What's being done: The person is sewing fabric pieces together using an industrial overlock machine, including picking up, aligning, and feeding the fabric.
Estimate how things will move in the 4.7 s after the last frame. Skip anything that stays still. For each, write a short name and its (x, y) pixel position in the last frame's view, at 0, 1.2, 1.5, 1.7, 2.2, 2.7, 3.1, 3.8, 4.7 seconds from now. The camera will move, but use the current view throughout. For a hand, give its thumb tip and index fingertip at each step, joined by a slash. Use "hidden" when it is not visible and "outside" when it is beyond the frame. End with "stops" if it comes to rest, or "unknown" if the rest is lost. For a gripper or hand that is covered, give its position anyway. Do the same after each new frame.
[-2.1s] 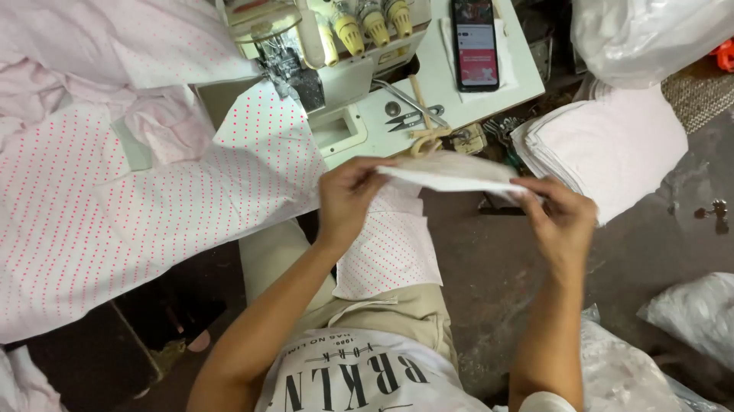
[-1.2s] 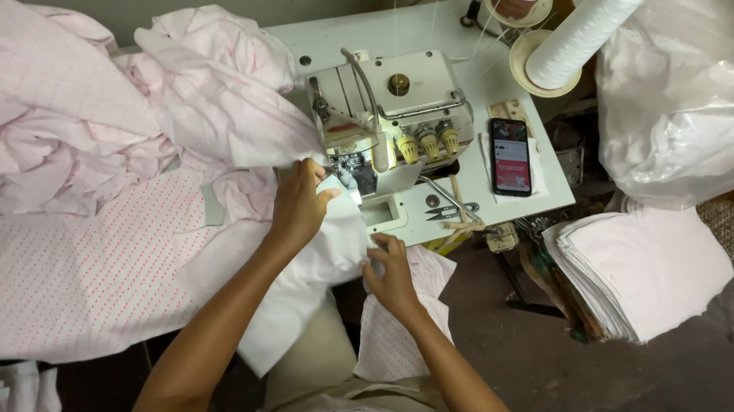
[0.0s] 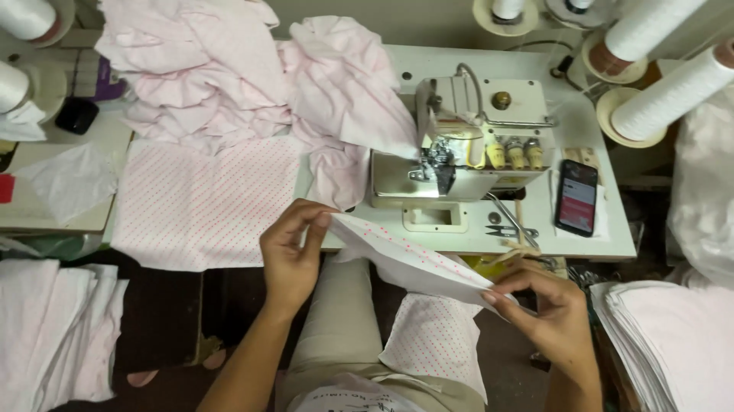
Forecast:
pink-dotted white fabric piece: (413, 265) (373, 218) (377, 217) (380, 219) (385, 208) (351, 192) (349, 170) (347, 150) (340, 113)
left hand: (325, 213)/(335, 217) (429, 202)/(438, 198) (417, 196)/(423, 181) (439, 190)/(441, 171) (402, 169)/(390, 140) (417, 193)/(411, 162) (410, 149)/(397, 120) (332, 160)/(330, 180) (309, 59)/(277, 37)
right hand: (485, 297)/(490, 296) (430, 226)/(428, 228) (429, 226)/(428, 224) (454, 215)/(453, 212) (424, 214)/(426, 215) (422, 231)/(420, 234) (428, 190)/(428, 209) (437, 201)/(433, 222) (430, 205)/(434, 227)

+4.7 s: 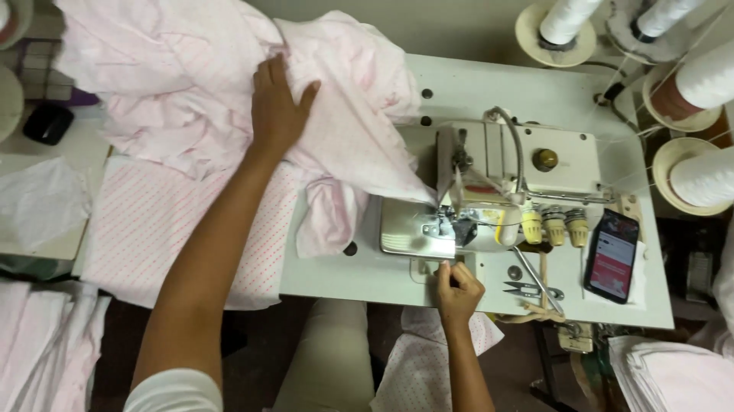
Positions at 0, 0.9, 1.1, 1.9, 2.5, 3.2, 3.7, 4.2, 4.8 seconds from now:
pink-dotted white fabric piece: (183, 235) (183, 242) (180, 232) (344, 300) (369, 276) stops
pink-dotted white fabric piece: (430, 360) (430, 360) (430, 360) (430, 360) (430, 360) (442, 387) (576, 389) outside (392, 297)
left hand: (317, 81)/(280, 54) (280, 196)/(278, 199) (141, 223)/(137, 227) (423, 253)/(426, 226) (401, 395)/(409, 389) outside/(383, 408) (547, 371)/(554, 370) (386, 354)/(388, 348) (439, 245)/(427, 241)
right hand: (447, 261)/(449, 288) (274, 272)/(278, 239) (218, 281)/(223, 269) (409, 344)/(424, 360) (474, 379)/(473, 374) outside/(443, 411) outside/(620, 410) outside (444, 306)/(444, 300)

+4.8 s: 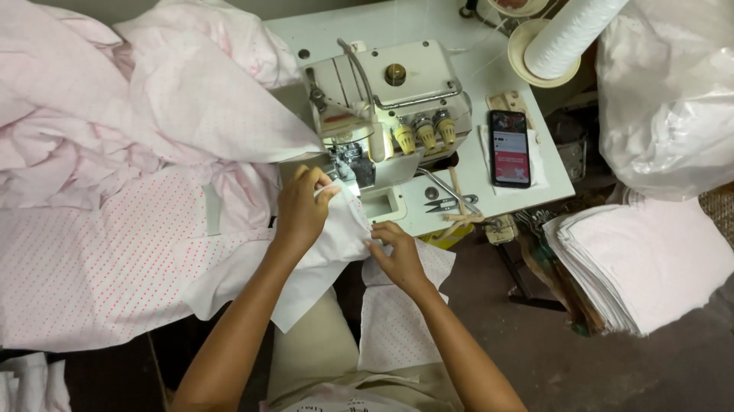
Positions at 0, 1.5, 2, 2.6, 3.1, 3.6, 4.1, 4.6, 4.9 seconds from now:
pink-dotted white fabric piece: (315, 252) (294, 244) (293, 240) (322, 227) (300, 217) (269, 205) (262, 177) (187, 126) (219, 110)
left hand: (338, 189)/(326, 189) (319, 170)/(318, 161) (333, 203)/(335, 194) (320, 181)/(319, 160) (252, 236)/(238, 206) (326, 174)/(310, 142) (278, 136)/(263, 118) (193, 124)/(174, 142) (200, 55)/(169, 73)
right hand: (367, 243)/(366, 238) (369, 252)/(379, 227) (347, 233)/(346, 232) (371, 241)/(370, 237) (350, 221)/(351, 220) (351, 218)/(349, 227) (357, 199)/(358, 220) (365, 204)/(364, 225) (362, 207)/(362, 227)

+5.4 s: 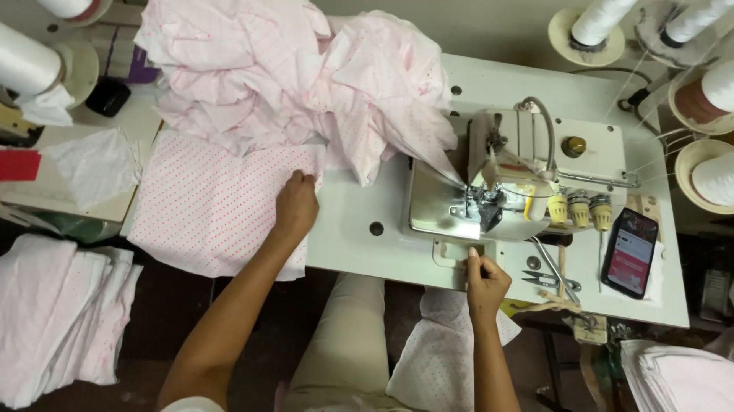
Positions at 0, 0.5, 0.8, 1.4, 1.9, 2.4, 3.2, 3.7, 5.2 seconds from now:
pink-dotted white fabric piece: (224, 206) (228, 208) (193, 225) (383, 256) (391, 242) (391, 242) (391, 242) (391, 242) (438, 296)
pink-dotted white fabric piece: (445, 355) (445, 355) (445, 355) (445, 355) (445, 355) (458, 340) (430, 408) (411, 290) (426, 294)
left hand: (307, 192)/(311, 183) (230, 185)/(233, 183) (287, 141)/(287, 148) (454, 227)/(457, 190) (409, 394)/(409, 382) (436, 322)/(433, 320) (387, 336)/(400, 333) (460, 204)/(451, 189) (407, 183)/(413, 185)
right hand: (473, 251)/(466, 274) (270, 240)/(284, 210) (271, 254)/(272, 250) (445, 300)/(440, 301) (476, 366)/(475, 366) (470, 379)/(470, 374) outside (466, 274)/(469, 269) (491, 387)/(517, 378)

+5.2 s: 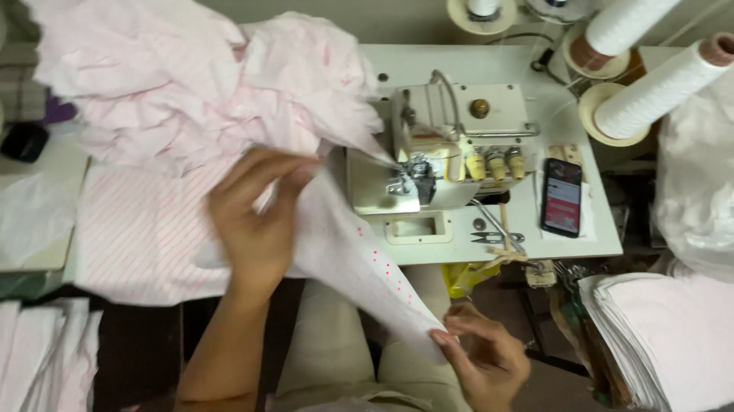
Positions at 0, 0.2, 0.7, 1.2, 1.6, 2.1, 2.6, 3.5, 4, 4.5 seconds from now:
pink-dotted white fabric piece: (350, 263) (356, 254) (332, 227) (359, 228) (369, 211) (310, 198) (336, 171) (312, 73) (308, 99) (308, 99)
left hand: (309, 163)/(314, 163) (377, 164)/(382, 173) (409, 221)/(412, 210) (413, 201)/(415, 186) (367, 154)/(357, 135) (393, 208)/(388, 174) (381, 146)/(367, 118) (284, 44)/(279, 42) (271, 246)/(266, 198) (248, 194)/(247, 189)
right hand: (430, 337)/(449, 322) (419, 287)/(429, 269) (396, 237)/(396, 237) (434, 228)/(431, 226) (398, 239)/(398, 239) (397, 249)/(397, 251) (407, 202)/(408, 221) (408, 219)/(418, 240) (411, 220)/(413, 240) (301, 250)/(308, 258)

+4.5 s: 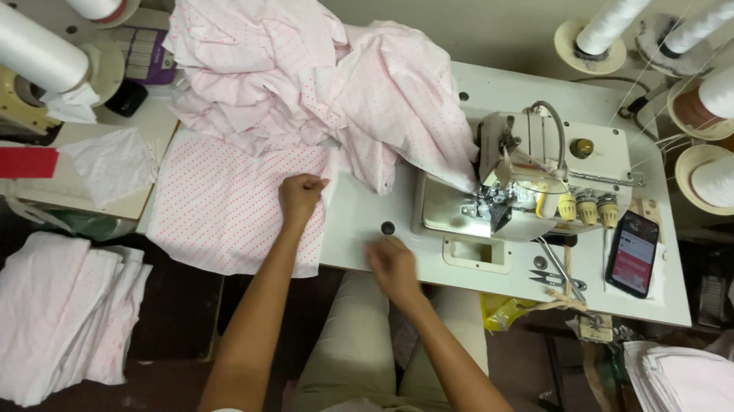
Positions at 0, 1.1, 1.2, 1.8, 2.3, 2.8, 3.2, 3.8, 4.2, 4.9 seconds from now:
pink-dotted white fabric piece: (239, 208) (403, 259) (418, 265) (447, 245) (447, 245) (447, 245) (447, 245) (447, 245) (447, 245) (444, 262)
pink-dotted white fabric piece: hidden (257, 205) (257, 205) (257, 205) (246, 204) (400, 306) (414, 282) (440, 274) (520, 336) (451, 301)
left hand: (322, 185)/(322, 180) (462, 228)/(467, 209) (466, 230)/(468, 204) (325, 219)/(317, 183) (305, 183)/(283, 197) (351, 242)/(345, 265) (258, 181)/(261, 180) (448, 256)/(442, 249) (464, 232)/(453, 220) (447, 241)/(450, 242)
right hand: (369, 250)/(374, 259) (452, 319)/(460, 333) (463, 325)/(465, 334) (449, 349)/(445, 347) (412, 340)/(408, 333) (383, 322)/(405, 244) (477, 307)/(482, 305) (422, 286)/(436, 275) (450, 363)/(452, 358) (447, 313)/(447, 310)

